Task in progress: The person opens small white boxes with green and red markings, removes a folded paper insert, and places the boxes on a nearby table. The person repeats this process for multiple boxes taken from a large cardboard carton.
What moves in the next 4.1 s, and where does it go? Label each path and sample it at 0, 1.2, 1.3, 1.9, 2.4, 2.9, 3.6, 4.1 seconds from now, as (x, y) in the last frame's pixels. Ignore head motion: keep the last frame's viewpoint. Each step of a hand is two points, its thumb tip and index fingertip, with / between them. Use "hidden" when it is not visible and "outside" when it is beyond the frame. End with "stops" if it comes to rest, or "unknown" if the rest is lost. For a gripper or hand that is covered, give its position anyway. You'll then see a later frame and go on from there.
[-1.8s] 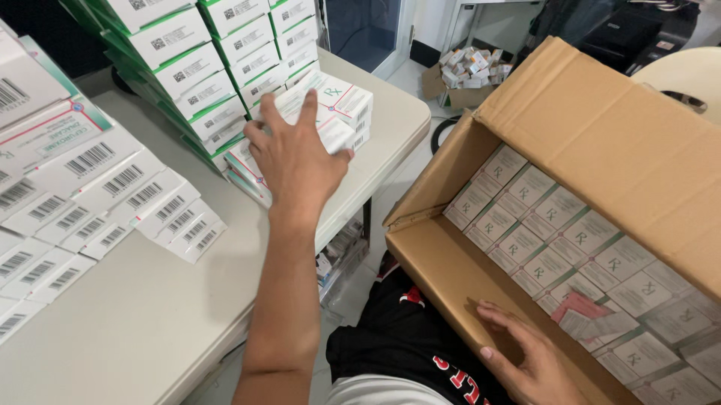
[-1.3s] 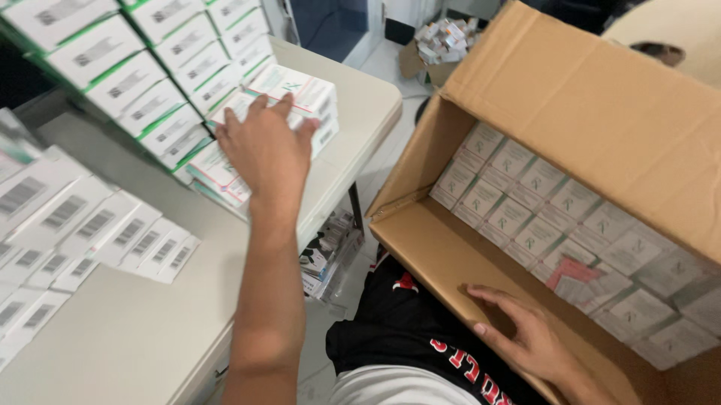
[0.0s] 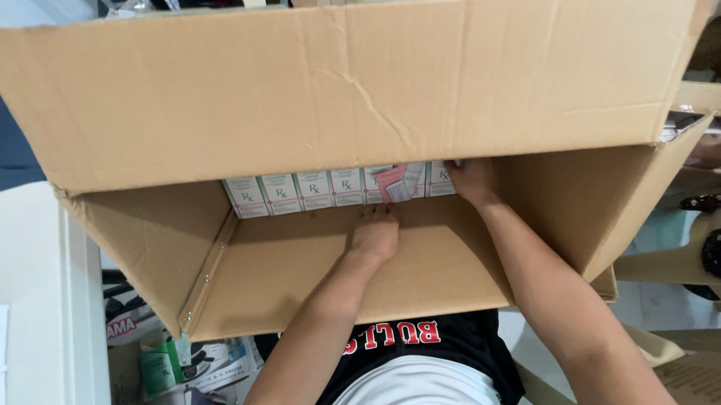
white Rx box with green and red markings: hidden hidden hidden (407, 193) (348, 278) (354, 253) (338, 262) (344, 257)
left hand: (390, 228)/(391, 210) (399, 226)/(395, 218) (399, 226)/(395, 217) (409, 224)/(385, 169) (364, 291)/(343, 234) (362, 282)/(323, 235) (348, 276)/(315, 242) (350, 274)/(322, 235)
right hand: (445, 160)/(453, 148) (458, 144)/(472, 127) (463, 141)/(477, 125) (409, 188)/(412, 162) (372, 276)/(347, 242) (369, 235)/(366, 208) (374, 256)/(358, 252) (369, 243)/(374, 248)

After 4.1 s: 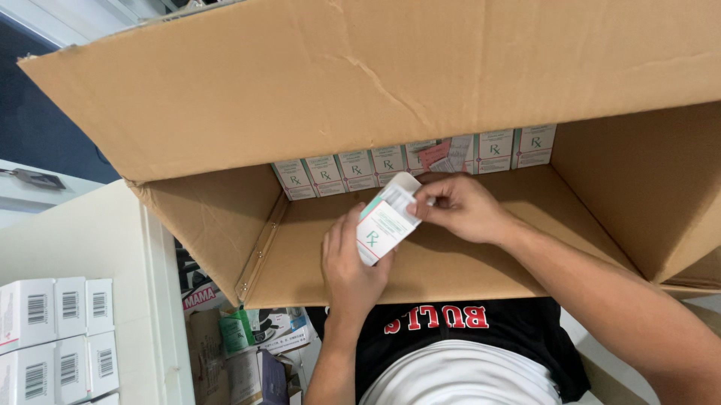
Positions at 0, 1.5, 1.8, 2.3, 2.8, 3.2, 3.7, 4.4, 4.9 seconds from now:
white Rx box with green and red markings: (384, 227) (382, 228) (383, 229) (384, 229) (385, 231) (383, 231) (396, 222) (50, 395) outside
left hand: (390, 244)/(361, 205) (391, 245)/(360, 206) (390, 245)/(359, 207) (388, 248)/(359, 210) (388, 249)/(361, 210) (385, 245)/(356, 210) (416, 272)/(360, 195) (160, 370)/outside outside
right hand: (410, 213)/(415, 219) (405, 210)/(396, 193) (406, 211)/(403, 192) (406, 211)/(408, 201) (409, 214)/(410, 202) (404, 213)/(400, 207) (406, 211)/(389, 181) (389, 309)/(357, 273) (386, 314)/(354, 279)

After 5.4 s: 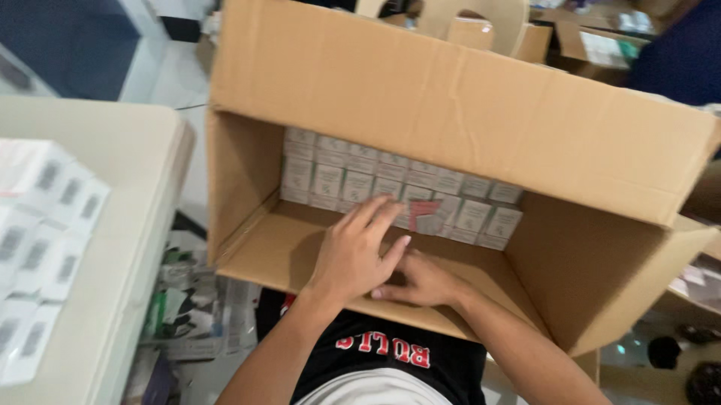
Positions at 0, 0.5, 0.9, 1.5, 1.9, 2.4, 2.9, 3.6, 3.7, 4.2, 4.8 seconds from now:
white Rx box with green and red markings: hidden (506, 225) (507, 223) (508, 228) (454, 249) (447, 242) (446, 220) (432, 228) (432, 221) (428, 221) (428, 237)
white Rx box with green and red markings: hidden (481, 216) (479, 216) (480, 220) (426, 240) (403, 240) (379, 212) (376, 206) (372, 206) (378, 205) (389, 211)
left hand: (397, 236)/(391, 206) (418, 267)/(411, 240) (416, 268)/(405, 245) (418, 267)/(409, 235) (431, 255)/(415, 207) (419, 246)/(389, 212) (396, 230)/(400, 215) (413, 245)/(394, 206) (418, 249)/(390, 200) (427, 251)/(396, 207) (434, 261)/(406, 222)
right hand: (380, 300)/(375, 276) (491, 208)/(507, 180) (490, 223)/(502, 200) (494, 229)/(503, 207) (440, 246)/(444, 221) (443, 240)/(457, 216) (459, 223)/(460, 194) (447, 242)/(442, 199) (444, 239)/(441, 202) (458, 234)/(442, 195) (444, 236)/(444, 218)

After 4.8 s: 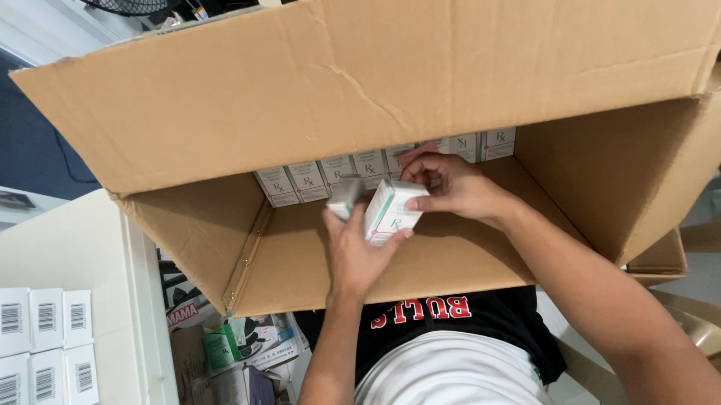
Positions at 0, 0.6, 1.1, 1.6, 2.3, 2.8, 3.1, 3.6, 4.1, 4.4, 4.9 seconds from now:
white Rx box with green and red markings: (393, 211) (391, 216) (396, 215) (383, 215) (394, 223) (382, 211) (383, 217) (386, 225) (384, 223) (390, 223) (382, 223)
left hand: (409, 234)/(368, 202) (389, 240)/(370, 200) (388, 242)/(371, 200) (379, 240)/(357, 195) (389, 247)/(370, 193) (377, 229)/(358, 206) (380, 221)/(362, 205) (378, 219)/(367, 206) (393, 221)/(367, 212) (392, 222)/(371, 214) (386, 220)/(363, 213)
right hand: (409, 205)/(405, 182) (415, 205)/(394, 175) (430, 201)/(403, 177) (412, 210)/(392, 204) (404, 221)/(378, 199) (404, 209)/(386, 190) (407, 216)/(385, 201) (405, 229)/(398, 209) (396, 228)/(407, 208) (402, 217)/(413, 203) (402, 210)/(395, 201)

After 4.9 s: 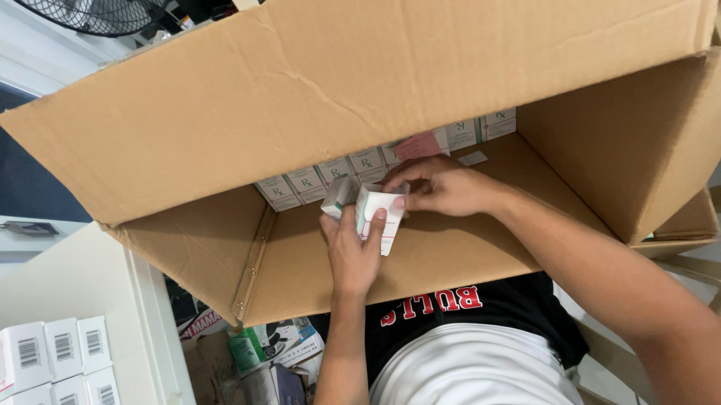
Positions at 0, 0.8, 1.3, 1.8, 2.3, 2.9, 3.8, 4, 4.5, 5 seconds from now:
white Rx box with green and red markings: (381, 216) (393, 206) (397, 218) (400, 218) (399, 216) (392, 211) (395, 202) (388, 207) (388, 213) outside
white Rx box with green and red markings: (340, 197) (349, 196) (349, 192) (351, 190) (350, 189) (344, 190) (338, 194) (341, 194) (329, 212) outside
left hand: (383, 212)/(362, 207) (411, 237)/(372, 202) (420, 235)/(371, 197) (421, 232)/(375, 199) (424, 234)/(374, 198) (418, 228)/(365, 199) (398, 216)/(356, 183) (399, 218)/(355, 182) (406, 259)/(344, 200) outside
right hand: (398, 201)/(391, 193) (405, 226)/(381, 184) (393, 208)/(381, 192) (400, 208)/(389, 195) (392, 210)/(384, 193) (391, 205)/(393, 178) (396, 186)/(392, 161) (394, 192)/(381, 163) (408, 188)/(395, 165) (373, 302)/(352, 263)

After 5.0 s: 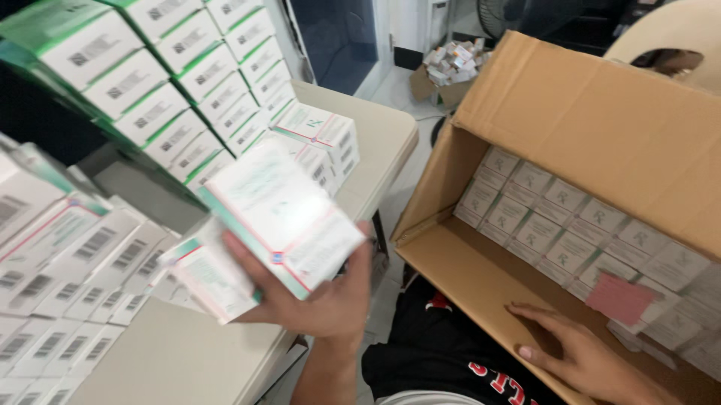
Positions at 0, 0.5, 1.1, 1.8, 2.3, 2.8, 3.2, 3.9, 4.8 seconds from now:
white Rx box with green and red markings: (284, 216) (255, 214) stops
white Rx box with green and red markings: (212, 272) (200, 261) (572, 279) (569, 303) (578, 306) (581, 314) (575, 304) (582, 308) (570, 301)
left hand: (369, 233)/(239, 238) (297, 214)/(201, 236) (566, 283)/(538, 228) (573, 323)/(576, 267) (578, 347)/(592, 278) (579, 341)/(584, 294) (574, 331)/(563, 281) (586, 341)/(576, 280) (582, 330)/(571, 274)
right hand: (515, 349)/(510, 307) (519, 352)/(511, 313) (611, 313)/(613, 273) (593, 313)/(595, 299) (581, 326)/(606, 311) (603, 325)/(639, 336) (611, 338)/(628, 330) (609, 311)/(619, 282) (603, 305)/(606, 298)

